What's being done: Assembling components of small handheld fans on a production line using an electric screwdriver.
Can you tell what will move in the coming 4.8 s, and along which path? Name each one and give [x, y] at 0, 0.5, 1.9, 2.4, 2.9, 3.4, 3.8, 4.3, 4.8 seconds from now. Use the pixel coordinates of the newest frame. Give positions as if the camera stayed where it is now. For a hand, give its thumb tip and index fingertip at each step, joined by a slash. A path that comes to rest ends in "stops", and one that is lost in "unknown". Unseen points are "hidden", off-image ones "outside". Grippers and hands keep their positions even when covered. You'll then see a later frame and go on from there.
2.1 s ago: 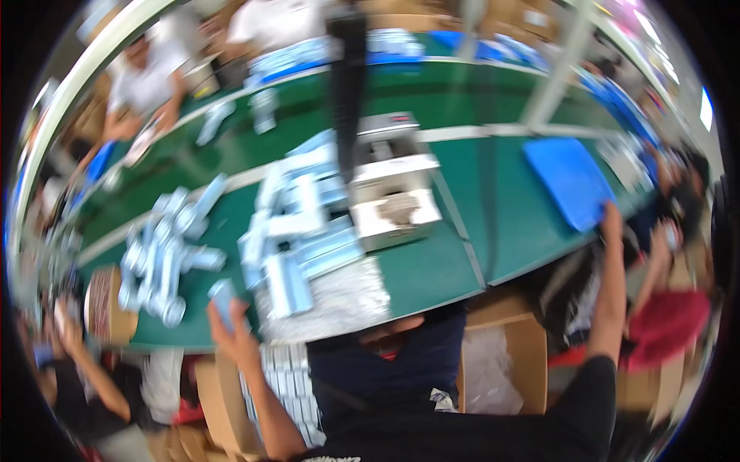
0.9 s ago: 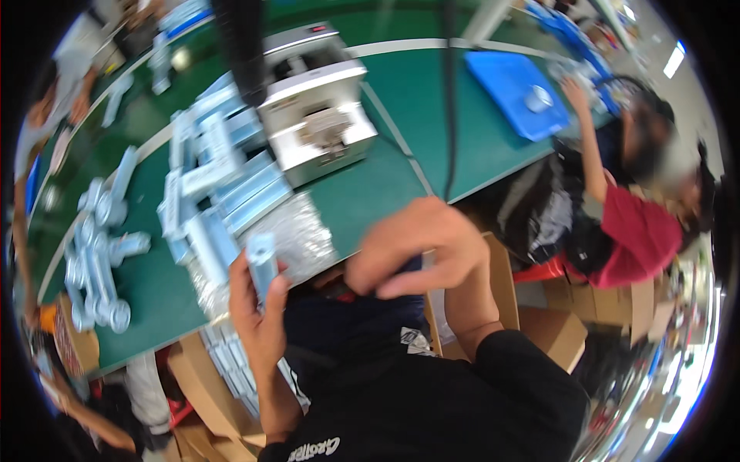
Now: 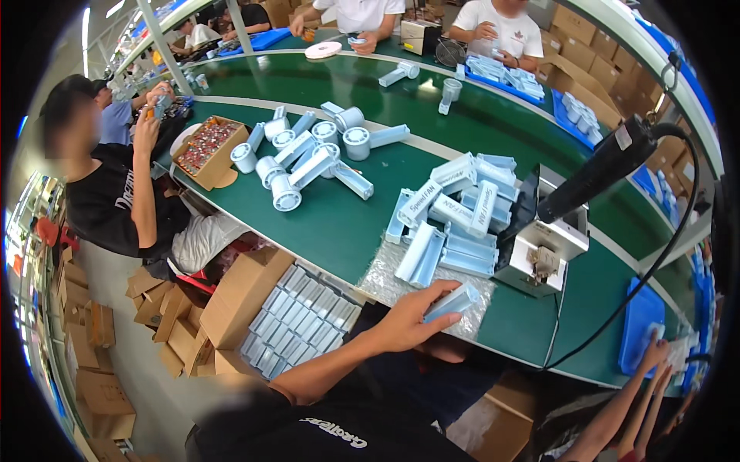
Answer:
light blue fan handle shell: [452, 304] hidden [459, 293] [460, 289] [449, 283] [458, 286] [459, 282] [472, 284] [475, 257]
light blue cylindrical fan head: [656, 333] [533, 376] [506, 327] [513, 327] [504, 323] [569, 398] [628, 347] [628, 348] [529, 346]
left hand: [456, 318]/[457, 287] [422, 282]/[420, 251] [474, 296]/[471, 292] [472, 296]/[469, 294] [462, 282]/[458, 284] [464, 272]/[471, 268] [469, 266]/[476, 268] [477, 273]/[485, 268] [486, 259]/[484, 234]
right hand: [646, 326]/[649, 335] [562, 371]/[559, 339] [485, 322]/[482, 319] [492, 320]/[492, 316] [484, 314]/[487, 310] [566, 402]/[568, 396] [639, 350]/[639, 345] [643, 351]/[645, 336] [530, 353]/[533, 352]

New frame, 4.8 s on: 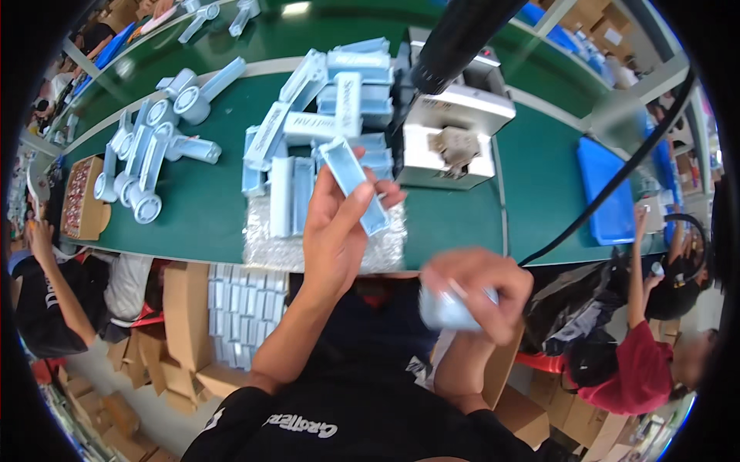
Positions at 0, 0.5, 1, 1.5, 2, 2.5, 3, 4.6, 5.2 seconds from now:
light blue fan handle shell: [354, 185] [352, 184] [355, 217] [393, 218] [398, 201] [449, 213] [440, 214] [360, 177] [398, 192]
light blue cylindrical fan head: [453, 307] [395, 238] [404, 232] [424, 247] [408, 241] [394, 225] [391, 226] [375, 229] [378, 225]
black electric screwdriver: [460, 37] [460, 37] [460, 37] [460, 37] [460, 37] [460, 37] hidden [559, 94] [563, 89]
left hand: [365, 185]/[360, 149] [350, 198]/[337, 163] [342, 224]/[365, 203] [393, 230]/[411, 228] [394, 267]/[373, 203] [388, 249]/[402, 189] [413, 248]/[404, 190] [391, 239]/[368, 196] [398, 235]/[382, 190]
right hand: [470, 294]/[474, 293] [410, 228]/[408, 223] [409, 229]/[402, 212] [412, 257]/[417, 203] [414, 223]/[409, 188] [434, 231]/[448, 185] [428, 231]/[428, 181] [611, 39]/outside [658, 64]/outside

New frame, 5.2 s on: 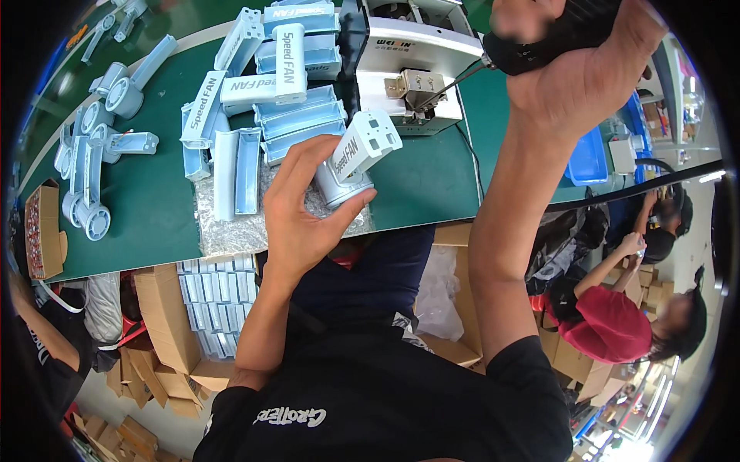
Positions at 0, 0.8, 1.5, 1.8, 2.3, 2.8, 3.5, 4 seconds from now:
light blue fan handle shell: [363, 144] [368, 132] [376, 131] [362, 138] [361, 137] [364, 134] stops
black electric screwdriver: [553, 32] [568, 92] [541, 80] [620, 92] [569, 45] [546, 38] [547, 37] [603, 91]

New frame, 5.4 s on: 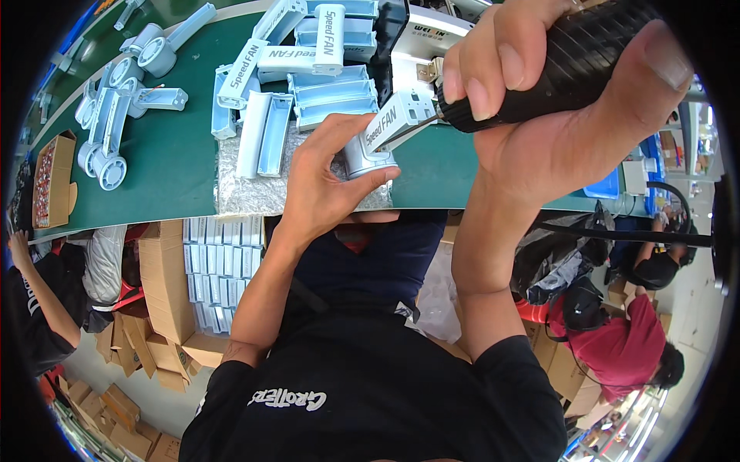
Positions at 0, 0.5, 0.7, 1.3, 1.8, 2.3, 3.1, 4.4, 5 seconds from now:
light blue fan handle shell: [397, 121] [393, 125] [394, 124] [394, 122] [398, 111] [402, 114] [397, 115] [127, 135] [77, 140]
light blue cylindrical fan head: [370, 159] [369, 159] [371, 158] [373, 159] [372, 154] [374, 154] [370, 155] [172, 185] [81, 171]
black electric screwdriver: [549, 72] [623, 71] [591, 34] [579, 41] [617, 114] [575, 77] [560, 74] [646, 131] [591, 46]
left hand: [390, 173]/[377, 120] [389, 175]/[376, 125] [390, 175]/[377, 127] [390, 175]/[377, 127] [395, 171]/[377, 119] [395, 173]/[379, 118] [392, 174]/[378, 119] [193, 178]/[154, 130] [66, 156]/[75, 161]

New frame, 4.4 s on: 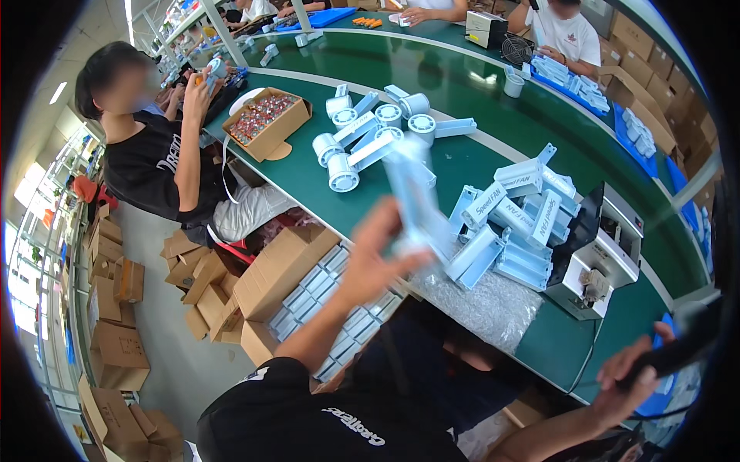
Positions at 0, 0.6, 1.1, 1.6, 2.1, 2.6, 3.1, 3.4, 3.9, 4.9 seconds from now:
light blue fan handle shell: [410, 185] [310, 116] [318, 119] stops
light blue cylindrical fan head: [423, 247] [298, 141] stops
black electric screwdriver: [676, 346] [670, 293] stops
light blue fan handle shell: [546, 155] [546, 155] [546, 155] [546, 155] [539, 153] [381, 136] [483, 252] [491, 262] [526, 293] [556, 320]
light blue cylindrical fan head: [662, 386] [662, 386] [662, 386] [662, 386] [662, 386] [662, 386] [663, 395] outside [522, 367] [512, 329]
light blue fan with attached handle: [407, 163] [407, 163] [407, 163] [425, 144] stops
left hand: [434, 253]/[426, 199] [295, 117]/[295, 128] [378, 163]/[380, 127] [429, 150]/[428, 132] [517, 141]/[532, 133] [334, 115]/[345, 99] [461, 240]/[475, 224] [472, 259]/[482, 232] [501, 283]/[501, 257] [534, 340]/[550, 302]
right hand: [651, 369]/[663, 325] [589, 332]/[579, 335] [576, 326]/[567, 330] [569, 328]/[562, 332] [561, 325]/[560, 318] [642, 403]/[644, 385] [670, 389]/[674, 391] outside/[608, 455] [505, 376]/[554, 343] [521, 355]/[561, 330]

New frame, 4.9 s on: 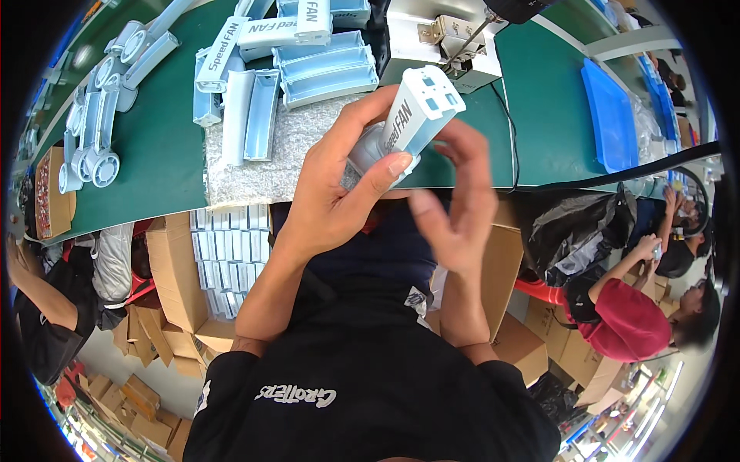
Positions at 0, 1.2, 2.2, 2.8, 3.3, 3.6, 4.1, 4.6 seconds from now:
black electric screwdriver: [520, 8] [520, 8] [520, 8] [520, 8] [602, 40] [625, 49] [555, 12] [657, 101]
light blue fan handle shell: [414, 118] [443, 142] [437, 136] [430, 123] [392, 102] [391, 92] [389, 89] [398, 81]
light blue cylindrical fan head: [372, 159] [383, 146] [379, 137] [378, 148] [363, 138] [371, 130] stops
left hand: [406, 159]/[398, 94] [389, 181]/[387, 108] [386, 174]/[379, 98] [413, 167]/[403, 108] [395, 155]/[373, 100] [394, 152]/[373, 95] [396, 153]/[375, 96] [403, 146]/[377, 91]
right hand: [409, 185]/[444, 122] [414, 165]/[447, 101] [409, 150]/[439, 95] [517, 165]/[532, 99] unknown

